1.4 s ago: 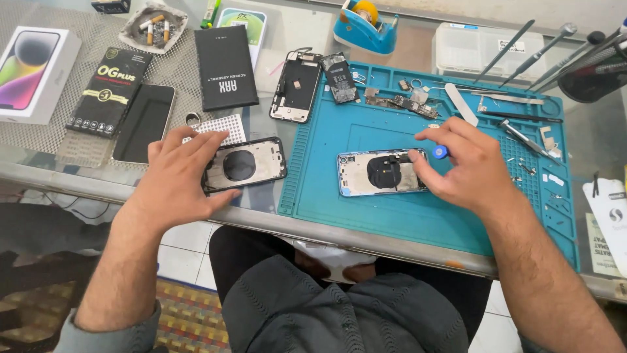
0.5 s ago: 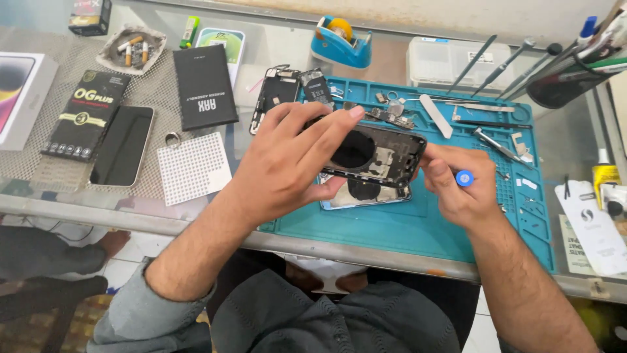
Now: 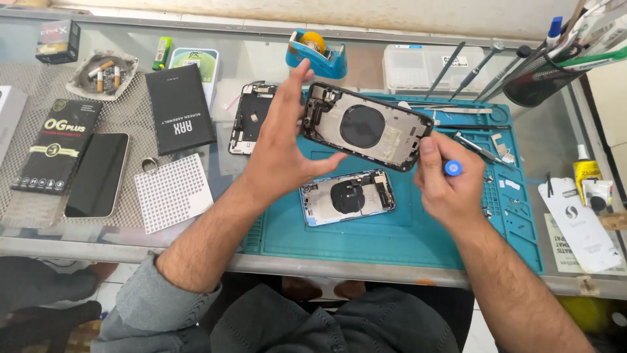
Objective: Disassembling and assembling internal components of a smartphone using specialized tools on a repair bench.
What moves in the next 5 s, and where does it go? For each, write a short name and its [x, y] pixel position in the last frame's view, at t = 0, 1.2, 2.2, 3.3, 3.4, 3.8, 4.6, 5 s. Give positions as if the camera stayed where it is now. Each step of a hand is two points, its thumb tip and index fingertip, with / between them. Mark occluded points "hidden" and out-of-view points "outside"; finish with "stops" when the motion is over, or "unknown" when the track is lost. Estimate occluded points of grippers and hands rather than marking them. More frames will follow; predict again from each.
black phone housing: [366, 126] [368, 137] [367, 137] [365, 139] [365, 137] [352, 128] [341, 156] [341, 170]
blue-capped screwdriver: [453, 169] [450, 168] [459, 156] [461, 153] [462, 154] [448, 157] [492, 169] [480, 184]
left hand: [346, 156]/[304, 65] [343, 161]/[314, 104] [348, 169]/[324, 94] [348, 170]/[325, 97] [347, 166]/[323, 89] [333, 142]/[331, 120] [330, 150]/[337, 147] [335, 161]/[335, 166]
right hand: [425, 140]/[430, 177] [430, 137]/[427, 175] [431, 131]/[415, 154] [430, 132]/[417, 116] [430, 134]/[416, 118] [412, 142]/[403, 132] [467, 138]/[435, 151] [455, 157]/[426, 149]

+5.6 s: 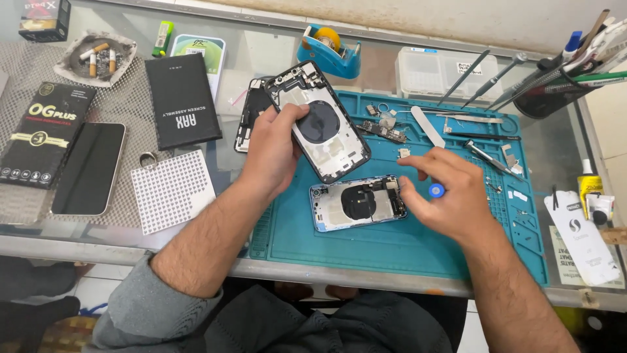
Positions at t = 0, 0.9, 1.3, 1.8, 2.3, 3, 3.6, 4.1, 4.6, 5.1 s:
black phone housing: [317, 122] [223, 78] [85, 86] [104, 123] [321, 144] [379, 177] [384, 191] [385, 197] [378, 187] [379, 194]
blue phone housing: [358, 203] [334, 195] [236, 192] [195, 195] stops
blue-capped screwdriver: [436, 191] [356, 188] [254, 183] [331, 174] [417, 163] [486, 185] [451, 190] [451, 192] [458, 193] [456, 190]
left hand: [306, 106]/[311, 109] [160, 49]/[199, 45] outside/[25, 39] outside/[63, 50] [288, 91]/[339, 95] [370, 132]/[398, 141] [359, 147]/[400, 158] [366, 151]/[401, 163] [366, 144]/[408, 156] [366, 145]/[408, 162]
right hand: [403, 176]/[399, 162] [335, 232]/[337, 171] [238, 230]/[248, 169] [188, 226]/[189, 159] [402, 163]/[412, 178] [461, 156]/[458, 195] [415, 179]/[412, 160] [415, 182]/[406, 163] [411, 190]/[409, 168] [412, 184]/[406, 167]

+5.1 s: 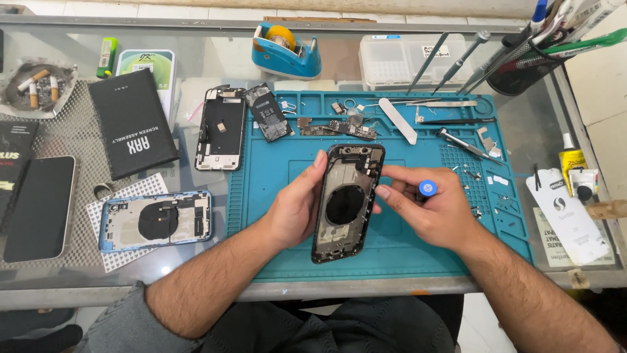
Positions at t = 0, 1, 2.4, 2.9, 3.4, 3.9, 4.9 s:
black phone housing: [346, 203] [343, 202] [343, 212] [340, 211] [344, 215] [348, 208] [345, 225]
blue-capped screwdriver: [426, 190] [435, 185] [422, 203] [412, 199] [408, 195] [433, 150] [416, 150]
left hand: [323, 155]/[372, 166] [323, 157]/[373, 171] [323, 164]/[376, 176] [326, 155]/[377, 178] [328, 158]/[379, 179] [317, 159]/[368, 162] [317, 227]/[309, 169]
right hand: [380, 188]/[372, 171] [388, 180]/[389, 167] [390, 181]/[386, 163] [392, 181]/[388, 166] [387, 183]/[386, 163] [423, 158]/[409, 143] [401, 164]/[423, 119]

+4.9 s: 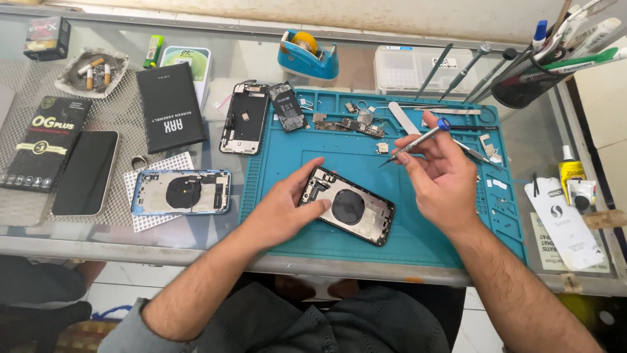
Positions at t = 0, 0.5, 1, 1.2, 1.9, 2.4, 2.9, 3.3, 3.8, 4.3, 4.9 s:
black phone housing: [349, 207] [358, 203] [354, 199] [352, 198] [351, 198] [351, 197] [351, 197] [353, 195] [357, 192] stops
blue-capped screwdriver: [416, 142] [366, 144] [342, 154] [340, 158] [334, 159] [331, 159] stops
left hand: [324, 206]/[321, 156] [327, 232]/[327, 168] [328, 224]/[325, 170] stops
right hand: [403, 155]/[424, 115] [355, 161]/[381, 104] [333, 168]/[344, 126] [332, 170]/[340, 131] [330, 172]/[334, 137] [328, 171]/[329, 137] [327, 172]/[328, 142] [327, 172]/[320, 144] [326, 176]/[321, 141] [327, 176]/[324, 137] [325, 177]/[323, 136]

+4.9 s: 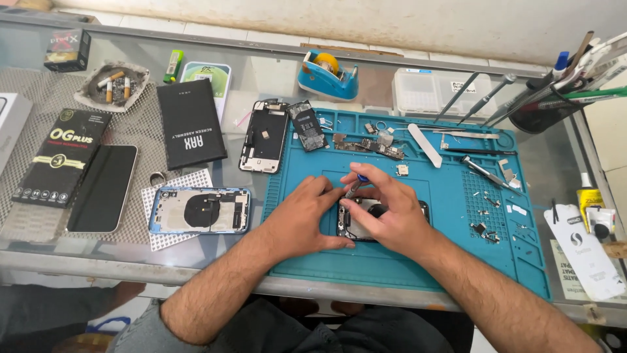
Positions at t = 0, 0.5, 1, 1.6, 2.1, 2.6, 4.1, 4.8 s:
blue-capped screwdriver: [355, 186] [356, 185] [360, 183] [364, 180] [348, 132] [332, 124] [378, 218] [373, 209]
right hand: [348, 201]/[350, 161] [352, 200]/[356, 158] [354, 200]/[361, 157] [355, 197]/[371, 149] [341, 142]/[336, 135] [326, 136]/[324, 128] [369, 210]/[357, 199] [366, 212]/[351, 200]

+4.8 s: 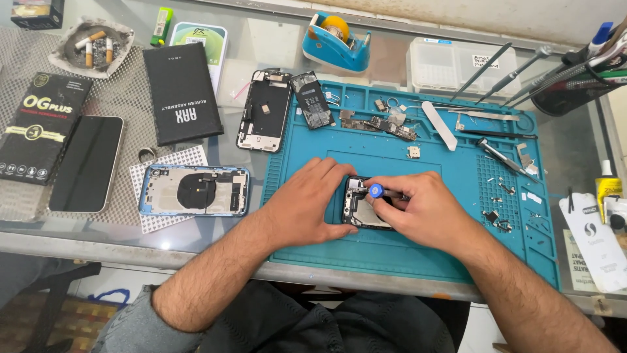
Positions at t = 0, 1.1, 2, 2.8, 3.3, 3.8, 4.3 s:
blue-capped screwdriver: [384, 193] [390, 188] [372, 184] [367, 188] [444, 110] [479, 117] [470, 119]
thin black pry tool: [500, 134] [500, 134] [500, 134] [500, 134] [500, 134] [500, 134] [488, 140]
right hand: [376, 197]/[361, 184] [372, 200]/[372, 205] [363, 186]/[358, 172] [365, 186]/[357, 175] [448, 119]/[440, 107] [489, 119]/[485, 115] [497, 141]/[496, 139]

